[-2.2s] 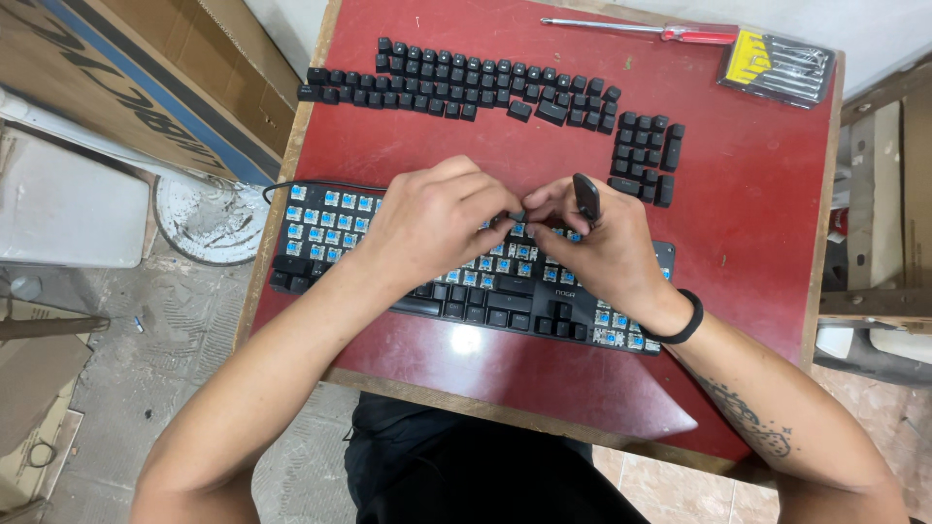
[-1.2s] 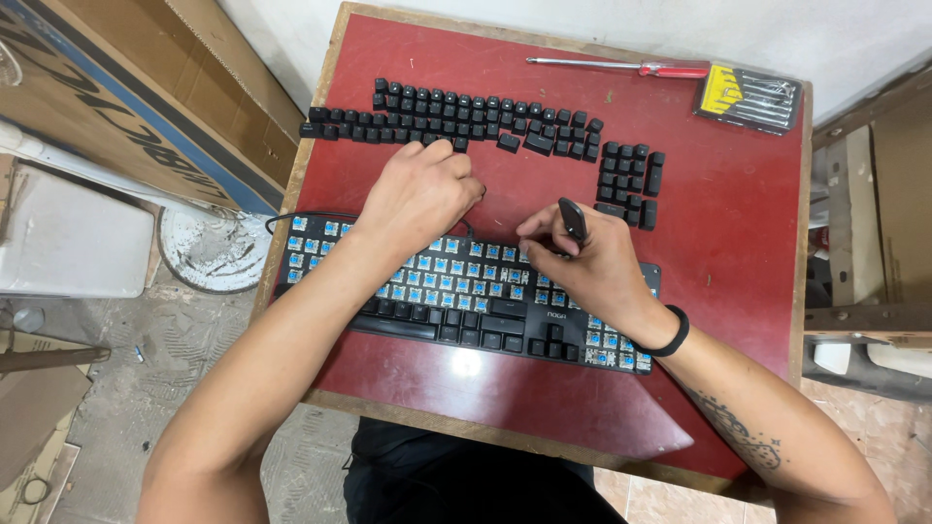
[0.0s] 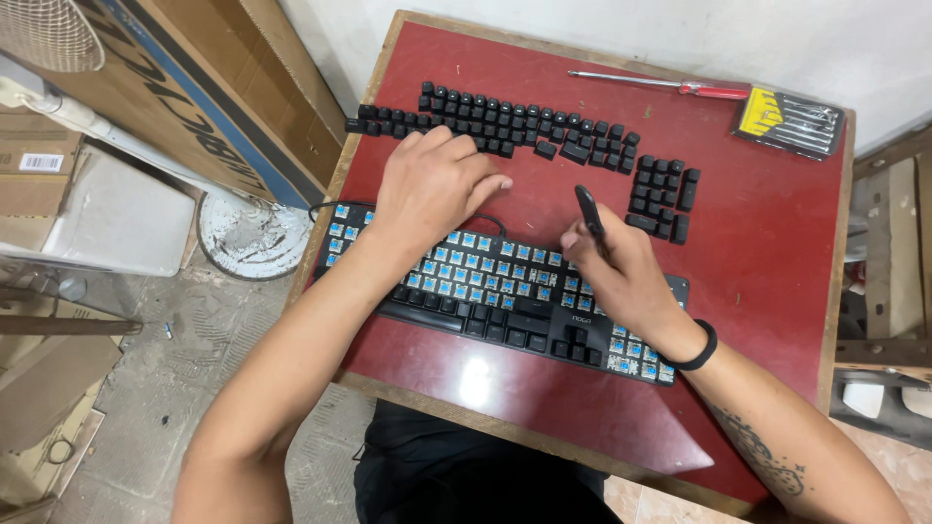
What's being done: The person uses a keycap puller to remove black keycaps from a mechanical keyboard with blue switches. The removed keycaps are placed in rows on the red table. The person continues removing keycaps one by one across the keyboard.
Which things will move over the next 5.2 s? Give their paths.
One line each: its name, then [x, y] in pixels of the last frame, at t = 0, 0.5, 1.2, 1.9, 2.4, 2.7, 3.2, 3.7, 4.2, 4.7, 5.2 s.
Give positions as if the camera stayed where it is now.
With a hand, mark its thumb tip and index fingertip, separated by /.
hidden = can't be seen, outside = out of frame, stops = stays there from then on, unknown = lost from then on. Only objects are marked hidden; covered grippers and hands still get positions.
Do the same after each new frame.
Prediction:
black keycap puller: [590, 215] [591, 206] [588, 210] [587, 212] [587, 210] [625, 181] [568, 135] [563, 121] [591, 142] [604, 263] [565, 270]
left hand: [505, 175]/[487, 174] [343, 138]/[318, 96] [367, 152]/[357, 102] [369, 134]/[358, 100] [371, 134]/[359, 100] [364, 135]/[343, 99] [340, 201]/[326, 151] [324, 261]/[302, 209] [406, 297]/[408, 260] [517, 311]/[518, 303] [517, 308]/[517, 297]
right hand: [567, 228]/[580, 254] [585, 221]/[576, 249] [583, 224]/[576, 255] [582, 226]/[577, 257] [583, 224]/[578, 256] [621, 199]/[595, 230] [571, 148]/[569, 187] [564, 134]/[562, 170] [596, 156]/[584, 198] [570, 285]/[566, 275] [570, 296]/[581, 300]

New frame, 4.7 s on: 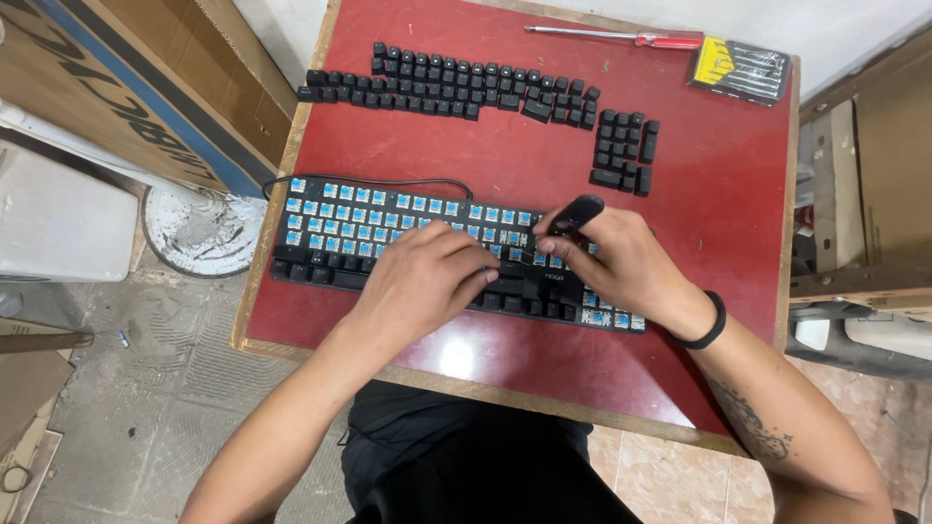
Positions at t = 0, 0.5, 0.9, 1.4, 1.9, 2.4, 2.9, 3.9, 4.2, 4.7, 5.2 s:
black keycap puller: [574, 215] [536, 226] [530, 259] [532, 262] [552, 241] [612, 193] [610, 198] [608, 195] [600, 178] [588, 204] [383, 191]
wide black Enter keycap: [513, 271] [513, 271] [508, 271] [512, 271] [509, 259] [501, 142] [504, 132] [503, 120] stops
left hand: [492, 272]/[491, 265] [491, 270]/[490, 260] [487, 278]/[483, 265] [485, 265]/[477, 268] [495, 267]/[483, 253] [485, 142]/[474, 139] [481, 127]/[473, 135] [482, 114]/[476, 122] [498, 149]/[484, 147] [261, 248]/[260, 228] [288, 262]/[294, 242]
right hand: [542, 240]/[537, 231] [543, 253]/[554, 256] [538, 279]/[555, 266] [536, 280]/[569, 276] [539, 273]/[574, 270] [570, 219]/[611, 237] [570, 217]/[606, 236] [580, 208]/[580, 219] [616, 190]/[595, 229] [549, 222]/[534, 222] [369, 224]/[353, 229]

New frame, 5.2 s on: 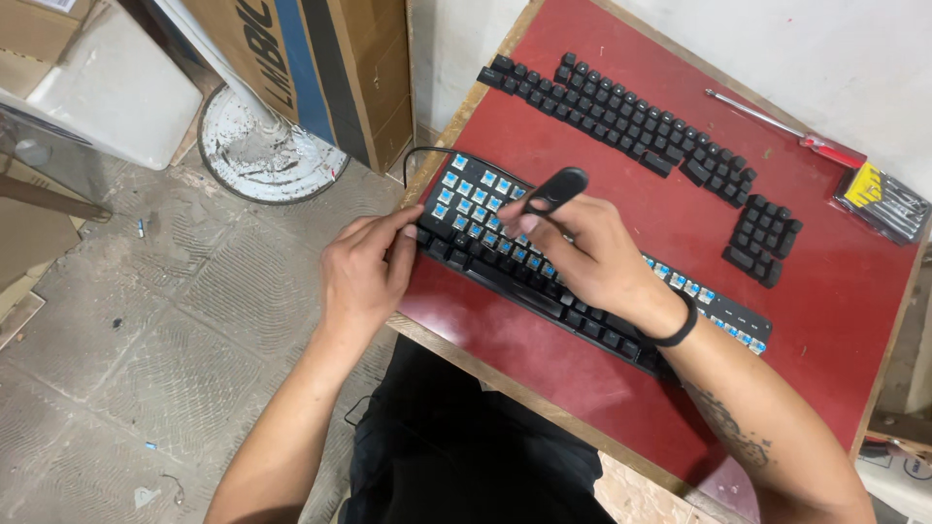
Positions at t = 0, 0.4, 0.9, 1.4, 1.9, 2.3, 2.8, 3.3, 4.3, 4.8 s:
black keycap puller: [552, 194] [443, 200] [425, 207] [442, 206] [558, 152] [660, 160] [659, 157] [647, 161] [510, 210] [486, 221]
wide black Shift keycap: [434, 226] [434, 226] [429, 227] [430, 223] [444, 119] [471, 99] [474, 96] stops
left hand: [408, 230]/[422, 213] [410, 228]/[419, 207] [411, 235]/[403, 225] [419, 232]/[416, 217] [434, 121]/[439, 108] [460, 104]/[459, 84] [466, 104]/[468, 78] [466, 99]/[464, 82] [458, 270]/[459, 261] [457, 268]/[459, 263]
right hand: [526, 221]/[506, 221] [449, 236]/[472, 227] [451, 244]/[472, 231] [450, 242]/[475, 233] [508, 194]/[527, 173] [580, 181]/[595, 155] [581, 179]/[597, 150] [573, 185]/[586, 156] [478, 228]/[471, 226] [464, 232]/[457, 229]

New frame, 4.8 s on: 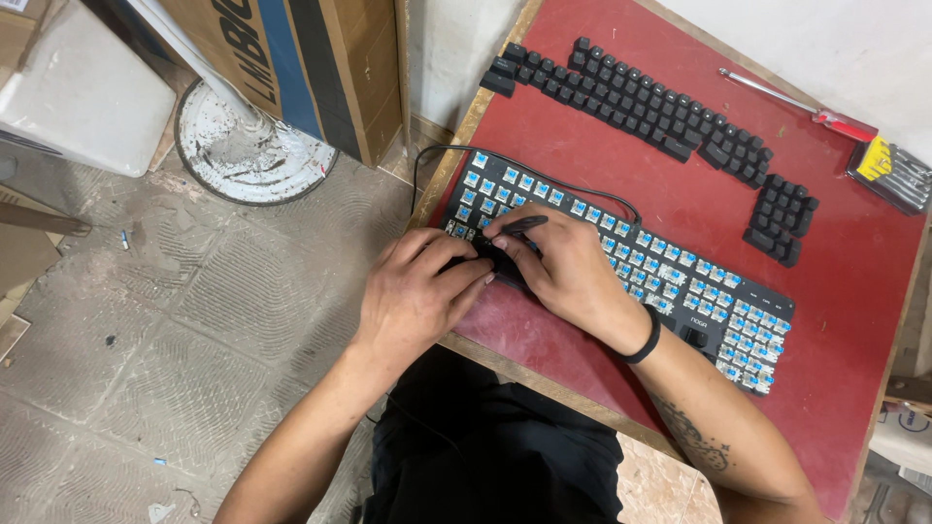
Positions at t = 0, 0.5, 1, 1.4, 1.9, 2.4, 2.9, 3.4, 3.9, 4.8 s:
black keycap puller: [520, 226] [556, 189] [560, 172] [576, 162] [689, 143] [776, 135] [786, 134] [773, 137] [654, 198] [534, 229]
small black keycap: [484, 247] [488, 251] [518, 259] [528, 234] [511, 178] [516, 147] [520, 122] [518, 95] stops
left hand: [486, 272]/[487, 268] [488, 264]/[481, 235] [516, 265]/[524, 249] [525, 246]/[520, 229] [505, 187]/[509, 175] [501, 114]/[498, 110] [515, 113]/[504, 116] [495, 88]/[492, 106] [503, 219]/[493, 215] [507, 269]/[499, 265]
right hand: [496, 237]/[489, 233] [519, 221]/[509, 218] [537, 219]/[525, 219] [548, 208]/[541, 203] [638, 181]/[627, 171] [709, 166]/[704, 152] [714, 168]/[717, 159] [703, 170]/[705, 163] [617, 220]/[601, 211] [515, 236]/[511, 238]

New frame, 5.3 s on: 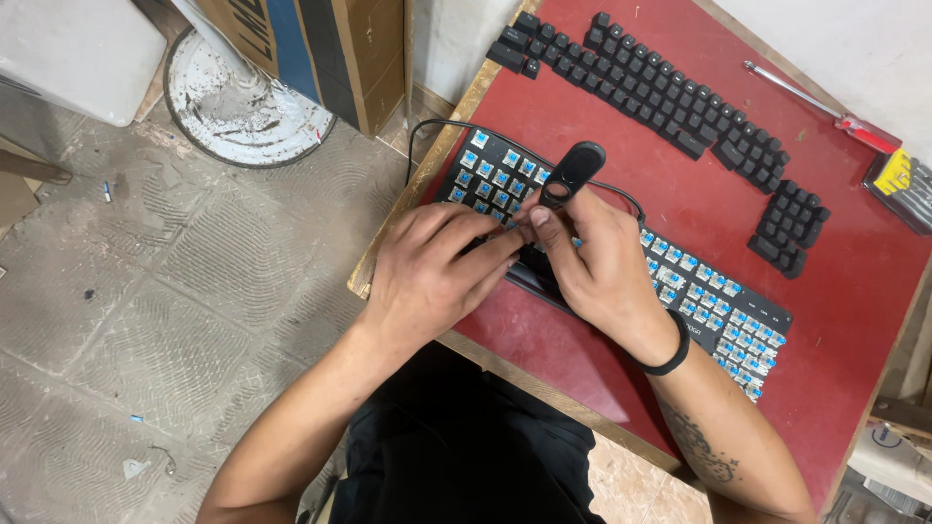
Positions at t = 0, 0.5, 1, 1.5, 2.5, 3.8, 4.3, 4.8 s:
black keycap puller: [569, 176] [602, 160] [617, 163] [771, 147] [795, 155] [567, 224] [548, 238] [568, 230]
small black keycap: [517, 233] [526, 228] [546, 221] [531, 107] [535, 76] [547, 72] stops
left hand: [513, 253]/[522, 235] [525, 242]/[524, 219] [548, 233]/[549, 224] [530, 112]/[518, 109] [539, 72]/[521, 78] [513, 269]/[502, 266] stops
right hand: [542, 208]/[527, 208] [561, 194]/[542, 195] [578, 195]/[557, 193] [706, 177]/[686, 166] [731, 183]/[717, 176] [544, 240]/[533, 226] [532, 239]/[519, 239] [545, 235]/[534, 231]

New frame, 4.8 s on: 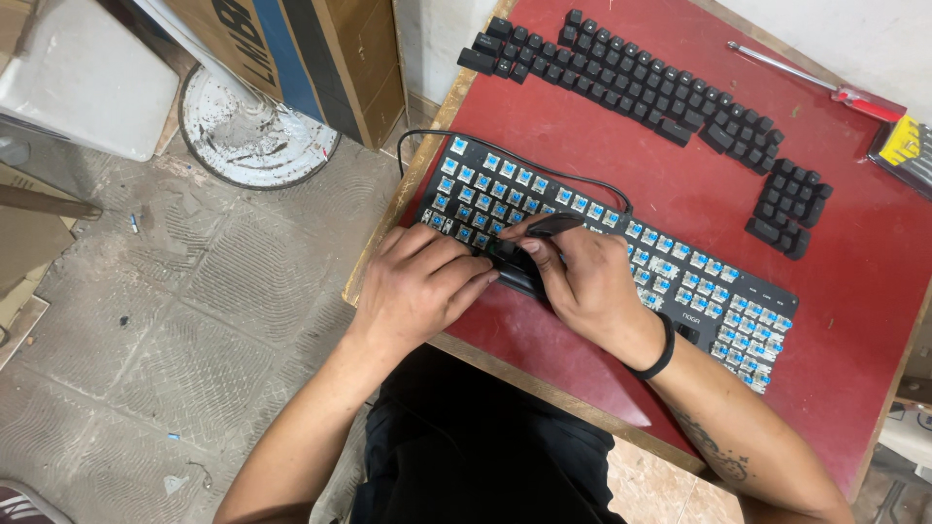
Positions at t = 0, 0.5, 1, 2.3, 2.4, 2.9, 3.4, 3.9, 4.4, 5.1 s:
black keycap puller: [549, 227] [604, 186] [623, 261] [623, 194] [629, 189] [641, 184] [641, 186] [632, 191] [616, 195] [627, 166]
small black keycap: [497, 252] [515, 247] [512, 225] [548, 232] [552, 225] [560, 218] [561, 217] [556, 223] [558, 218] [549, 174]
blue keyboard switch: hidden [505, 251] [502, 229] [512, 237] [513, 238] [495, 251] hidden hidden hidden hidden
left hand: [495, 266]/[486, 267] [516, 263]/[507, 237] [512, 242]/[502, 216] [516, 237]/[503, 236] [508, 242]/[510, 240] [491, 256]/[487, 251] [500, 247]/[484, 244] [493, 252]/[491, 204] [540, 226]/[553, 224] [551, 173]/[539, 186]
right hand: [525, 233]/[516, 231] [563, 217]/[549, 212] [564, 249]/[565, 240] [541, 247]/[609, 250] [547, 238]/[614, 245] [556, 231]/[624, 238] [556, 230]/[622, 238] [549, 237]/[616, 245] [553, 239]/[609, 247] [559, 211]/[607, 223]

